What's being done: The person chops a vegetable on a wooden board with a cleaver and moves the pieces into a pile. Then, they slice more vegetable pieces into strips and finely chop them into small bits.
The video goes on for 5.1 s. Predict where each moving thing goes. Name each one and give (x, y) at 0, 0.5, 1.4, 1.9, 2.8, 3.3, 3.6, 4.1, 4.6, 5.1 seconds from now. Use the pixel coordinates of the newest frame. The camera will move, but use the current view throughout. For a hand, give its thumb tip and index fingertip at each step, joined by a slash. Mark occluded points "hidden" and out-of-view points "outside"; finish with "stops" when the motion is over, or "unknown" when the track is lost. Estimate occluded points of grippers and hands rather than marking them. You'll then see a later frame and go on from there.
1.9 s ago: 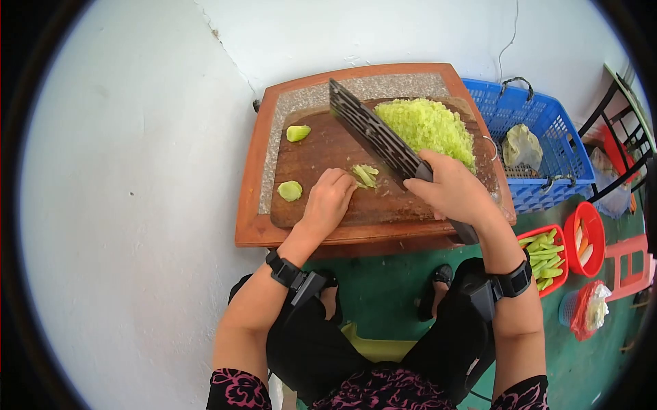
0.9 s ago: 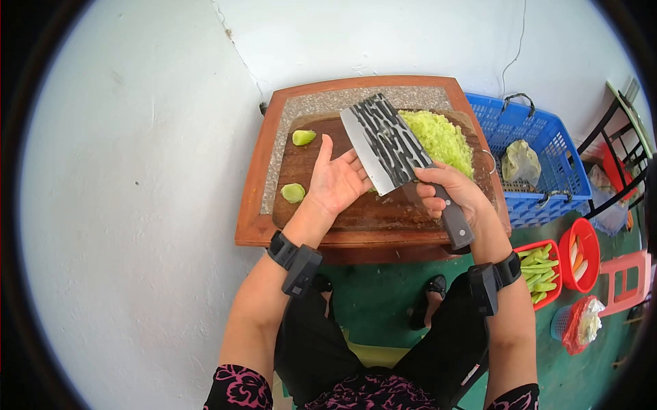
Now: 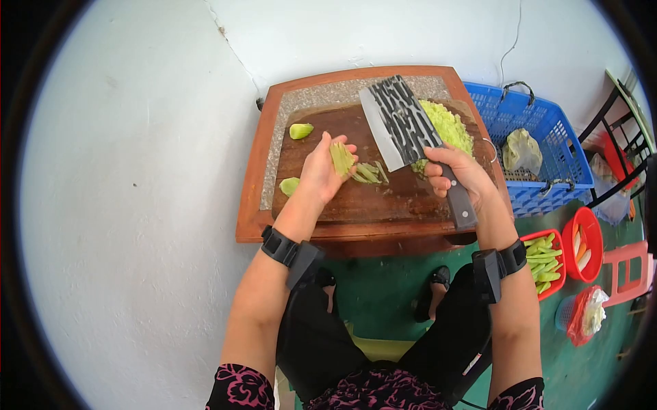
cleaver with dark patterned blade: (406, 129) (427, 122) (376, 130) (399, 131) (390, 149) (379, 153) (383, 149) (382, 137) (371, 148) (370, 151)
bunch of green vegetable strips: (352, 165) (374, 173) (378, 175) (374, 174) (362, 169) (365, 168) stops
left hand: (326, 133)/(347, 137) (370, 161)/(375, 147) (385, 189)/(381, 168) (367, 181)/(371, 166) (356, 178)/(357, 159) (360, 175)/(356, 159) (361, 173)/(358, 160) stops
right hand: (426, 149)/(428, 148) (447, 142)/(448, 142) (429, 177)/(431, 170) (429, 178)/(437, 171) (410, 189)/(422, 185) (400, 193)/(411, 187) (404, 191)/(415, 186) (400, 184)/(414, 181) (392, 190)/(405, 185) (392, 189)/(405, 185)

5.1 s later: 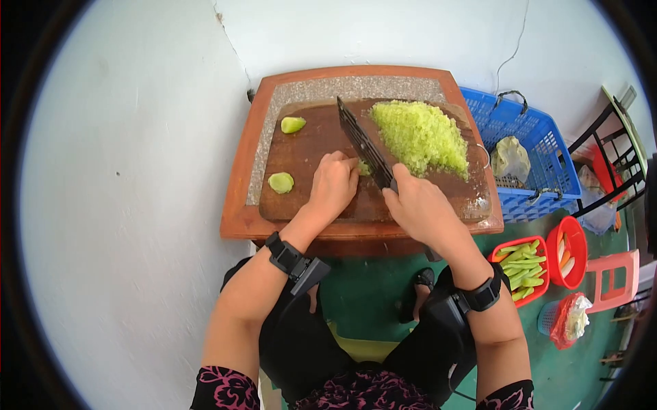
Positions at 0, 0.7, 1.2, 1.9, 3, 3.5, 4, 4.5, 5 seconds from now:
cleaver with dark patterned blade: (368, 150) (367, 151) (360, 151) (349, 149) (367, 145) (357, 148) (354, 150) (357, 141) (344, 146)
left hand: (356, 171)/(356, 161) (353, 170)/(351, 162) (357, 185)/(351, 175) (355, 186)/(351, 178) (352, 186)/(352, 173) (350, 182)/(348, 175) stops
right hand: (388, 190)/(401, 187) (387, 190)/(400, 186) (384, 192)/(396, 187) (378, 193)/(389, 184) (388, 179)/(400, 176) (383, 189)/(397, 184) (383, 194)/(394, 187) (384, 183)/(399, 179) (371, 189)/(383, 182)

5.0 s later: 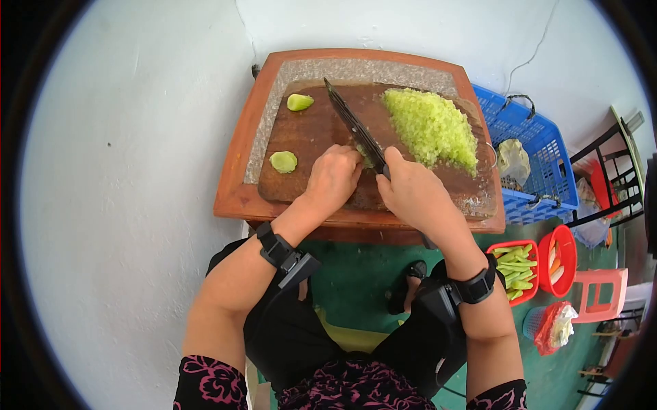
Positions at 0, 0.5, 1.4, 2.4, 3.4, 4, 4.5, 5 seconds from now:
cleaver with dark patterned blade: (357, 129) (366, 134) (370, 137) (357, 133) (356, 132) (367, 142) (371, 134) (362, 144)
right hand: (382, 177)/(395, 170) (394, 180)/(407, 176) (397, 181)/(413, 181) (385, 177)/(397, 173) (382, 180)/(394, 177) (394, 188)/(406, 186) (395, 175)/(404, 176) (386, 191)/(398, 190)

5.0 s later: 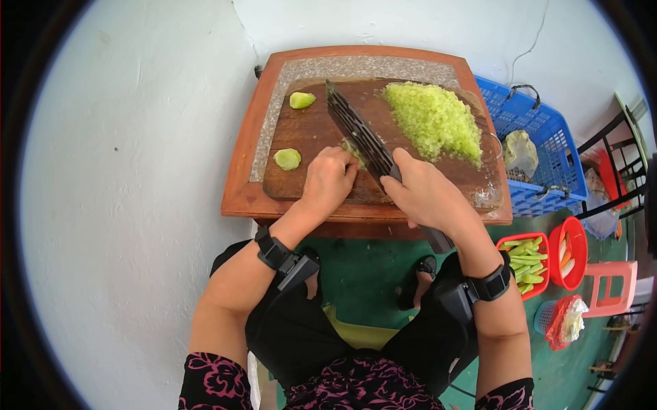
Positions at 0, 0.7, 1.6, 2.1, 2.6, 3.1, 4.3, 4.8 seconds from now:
cleaver with dark patterned blade: (361, 137) (374, 119) (360, 126) (360, 128) (354, 129) (352, 131) (357, 119) (347, 130)
bunch of green vegetable strips: (354, 155) (359, 148) (343, 146) (331, 155) stops
left hand: (353, 165)/(352, 162) (356, 157)/(354, 153) (346, 162)/(340, 147) (340, 153)/(340, 146) (314, 137)/(314, 133) (302, 126)/(301, 124) (294, 124)/(292, 123) (293, 123)/(291, 123)
right hand: (387, 184)/(399, 182) (397, 164)/(413, 165) (384, 168)/(398, 166) (382, 171)/(396, 166) (378, 170)/(395, 166) (375, 169)/(389, 166) (377, 161)/(392, 157) (368, 168)/(382, 163)

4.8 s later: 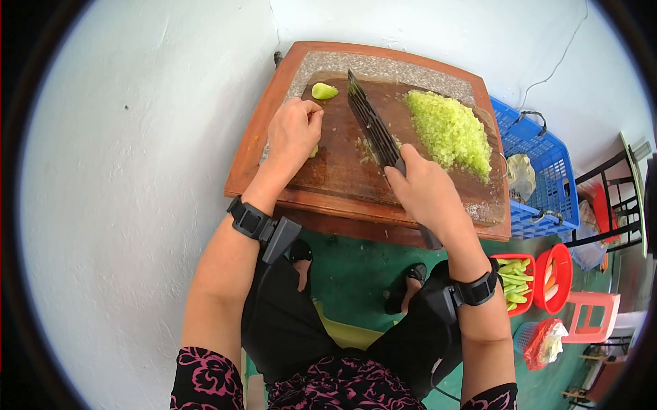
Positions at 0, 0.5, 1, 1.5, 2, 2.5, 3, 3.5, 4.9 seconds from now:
cleaver with dark patterned blade: (376, 127) (367, 132) (376, 132) (398, 123) (385, 128) (405, 154) (434, 155) (417, 141) (384, 124)
left hand: (319, 112)/(316, 111) (314, 110)/(311, 109) (303, 99)/(300, 88) (324, 118)/(322, 110) (313, 128)/(309, 127) (350, 121)/(347, 114) (417, 125)/(409, 108) (427, 127)/(411, 113) (417, 125)/(401, 108)
right hand: (392, 168)/(404, 165) (385, 178)/(398, 171) (403, 203)/(407, 173) (420, 177)/(415, 172) (412, 172)/(403, 175) (404, 174)/(403, 175) (431, 188)/(431, 169) (407, 180)/(407, 167) (371, 189)/(382, 164)

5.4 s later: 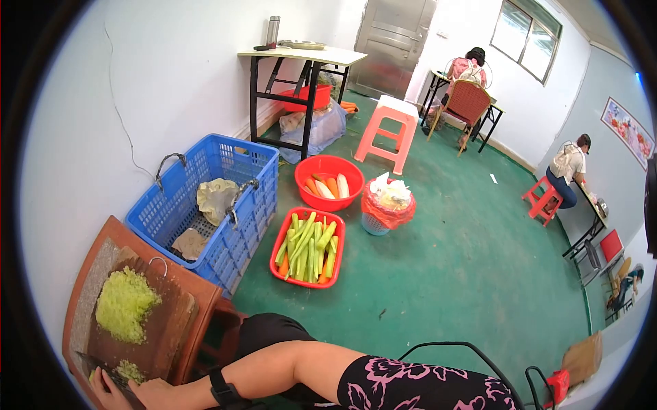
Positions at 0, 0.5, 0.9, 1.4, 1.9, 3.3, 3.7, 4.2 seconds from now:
right hand: outside/(140, 393) (154, 407)/(143, 392) (147, 405)/(149, 401) outside/(139, 391) (140, 394)/(129, 376) (142, 403)/(130, 384) (141, 404)/(129, 385) (137, 397)/(124, 376)

